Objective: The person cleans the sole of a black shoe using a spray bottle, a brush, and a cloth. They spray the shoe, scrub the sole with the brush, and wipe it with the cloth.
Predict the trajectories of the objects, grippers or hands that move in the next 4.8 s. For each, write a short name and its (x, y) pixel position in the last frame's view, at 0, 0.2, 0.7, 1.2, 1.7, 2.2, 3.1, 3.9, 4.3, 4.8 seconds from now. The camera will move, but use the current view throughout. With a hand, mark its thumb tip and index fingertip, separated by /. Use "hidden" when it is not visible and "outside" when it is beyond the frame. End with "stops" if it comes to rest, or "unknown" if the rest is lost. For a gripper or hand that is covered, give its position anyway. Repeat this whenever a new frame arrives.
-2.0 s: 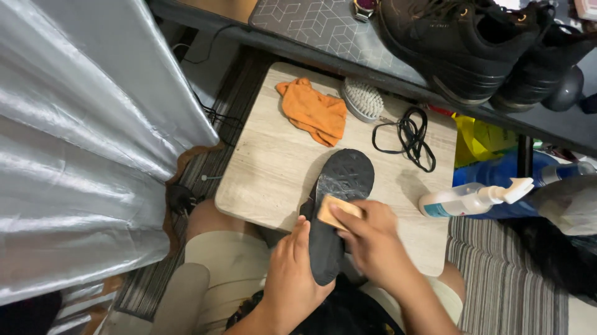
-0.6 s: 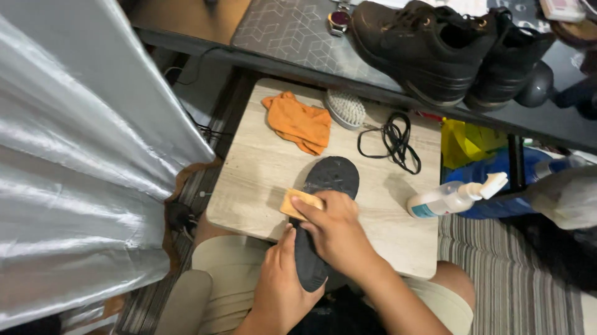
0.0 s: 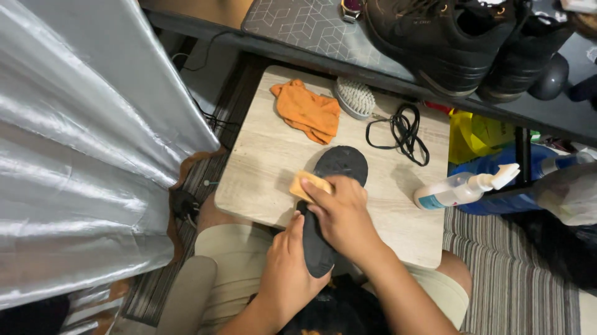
small wooden scrub brush: (311, 188) (354, 213) (329, 202) (308, 183) (309, 192) (336, 210) (323, 202) (352, 215) (328, 204) (302, 183)
right hand: (311, 212)/(305, 183) (353, 235)/(348, 204) (327, 226)/(323, 199) (304, 205)/(298, 177) (308, 214)/(300, 186) (338, 233)/(331, 207) (322, 226)/(317, 198) (352, 239)/(344, 212) (330, 227)/(323, 201) (304, 206)/(294, 179)

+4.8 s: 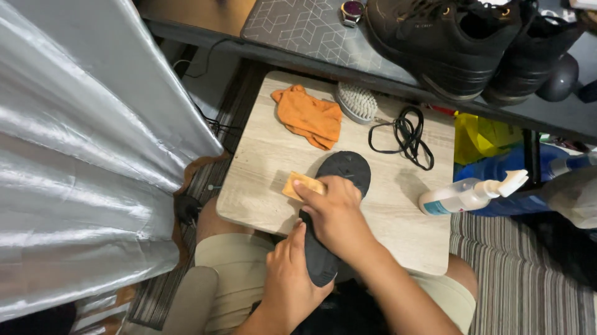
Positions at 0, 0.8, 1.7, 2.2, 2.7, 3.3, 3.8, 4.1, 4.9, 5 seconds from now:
small wooden scrub brush: (304, 189) (355, 222) (310, 187) (328, 193) (347, 210) (346, 216) (348, 225) (309, 186) (347, 197) (360, 215)
right hand: (307, 212)/(296, 185) (352, 244)/(346, 215) (309, 210)/(303, 184) (327, 215)/(323, 189) (346, 232)/(341, 206) (346, 239)/(341, 211) (342, 250)/(340, 218) (308, 211)/(305, 184) (341, 217)/(340, 191) (354, 239)/(354, 211)

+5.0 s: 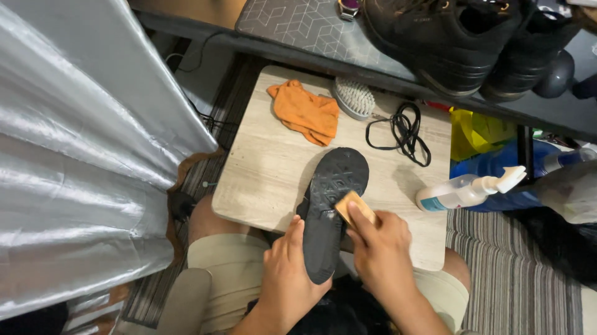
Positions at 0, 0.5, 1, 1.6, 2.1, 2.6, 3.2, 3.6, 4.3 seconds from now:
small wooden scrub brush: (355, 211) (324, 177) (319, 171) (327, 175) (350, 211) (340, 196) (329, 178) (325, 168) (322, 173)
right hand: (349, 236)/(349, 207) (320, 196)/(318, 171) (314, 190)/(313, 165) (319, 194)/(319, 168) (346, 237)/(349, 209) (334, 220)/(336, 193) (323, 198)/(323, 172) (319, 190)/(321, 164) (316, 191)/(315, 166)

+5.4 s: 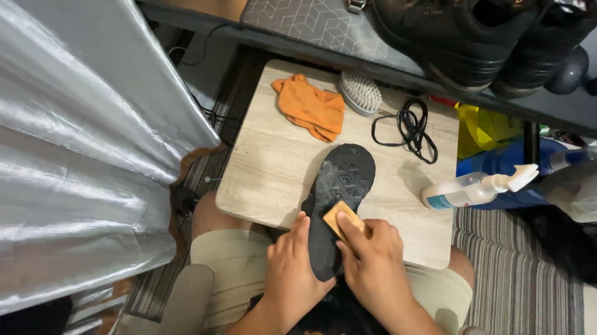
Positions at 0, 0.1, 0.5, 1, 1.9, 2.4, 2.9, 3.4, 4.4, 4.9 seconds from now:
small wooden scrub brush: (346, 222) (343, 216) (332, 194) (309, 190) (335, 253) (344, 227) (348, 200) (350, 224) (329, 184) (335, 176)
right hand: (339, 242)/(341, 213) (341, 242)/(341, 213) (333, 216)/(326, 191) (311, 210)/(302, 186) (346, 275)/(326, 251) (350, 246)/(341, 221) (343, 223)/(341, 196) (344, 251)/(346, 220) (326, 204)/(326, 177) (330, 197)/(330, 168)

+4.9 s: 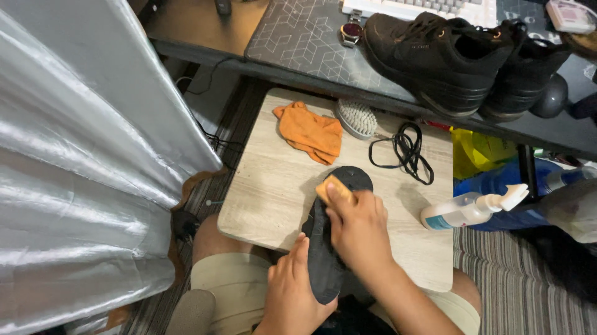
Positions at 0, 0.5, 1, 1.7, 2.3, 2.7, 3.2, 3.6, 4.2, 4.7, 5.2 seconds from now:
small wooden scrub brush: (334, 194) (326, 224) (329, 250) (336, 246) (341, 238) (319, 187) (332, 219) (333, 223) (325, 216) (322, 188) (327, 215)
left hand: (333, 294)/(302, 236) (337, 295)/(302, 237) (325, 281)/(300, 237) (329, 281)/(302, 235) (330, 297)/(302, 234) (332, 289)/(300, 233) stops
right hand: (329, 214)/(328, 187) (323, 250)/(322, 220) (321, 276)/(322, 240) (328, 267)/(332, 236) (334, 260)/(336, 231) (311, 200)/(314, 176) (324, 236)/(328, 211) (326, 246)/(330, 216) (320, 239)/(322, 207) (314, 202)/(317, 177) (322, 231)/(324, 204)

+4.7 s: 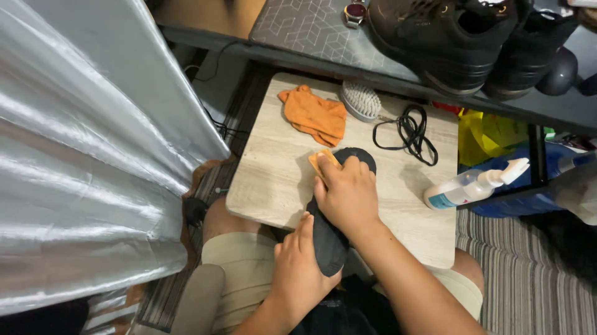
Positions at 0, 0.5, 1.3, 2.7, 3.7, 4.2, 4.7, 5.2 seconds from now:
small wooden scrub brush: (326, 167) (331, 193) (325, 170) (329, 186) (333, 204) (349, 215) (324, 191) (325, 178)
right hand: (319, 181)/(320, 156) (326, 209)/(328, 182) (320, 189)/(322, 164) (321, 206)/(326, 175) (325, 224)/(330, 195) (339, 247)/(348, 203) (314, 217)/(320, 181) (316, 196)/(321, 169)

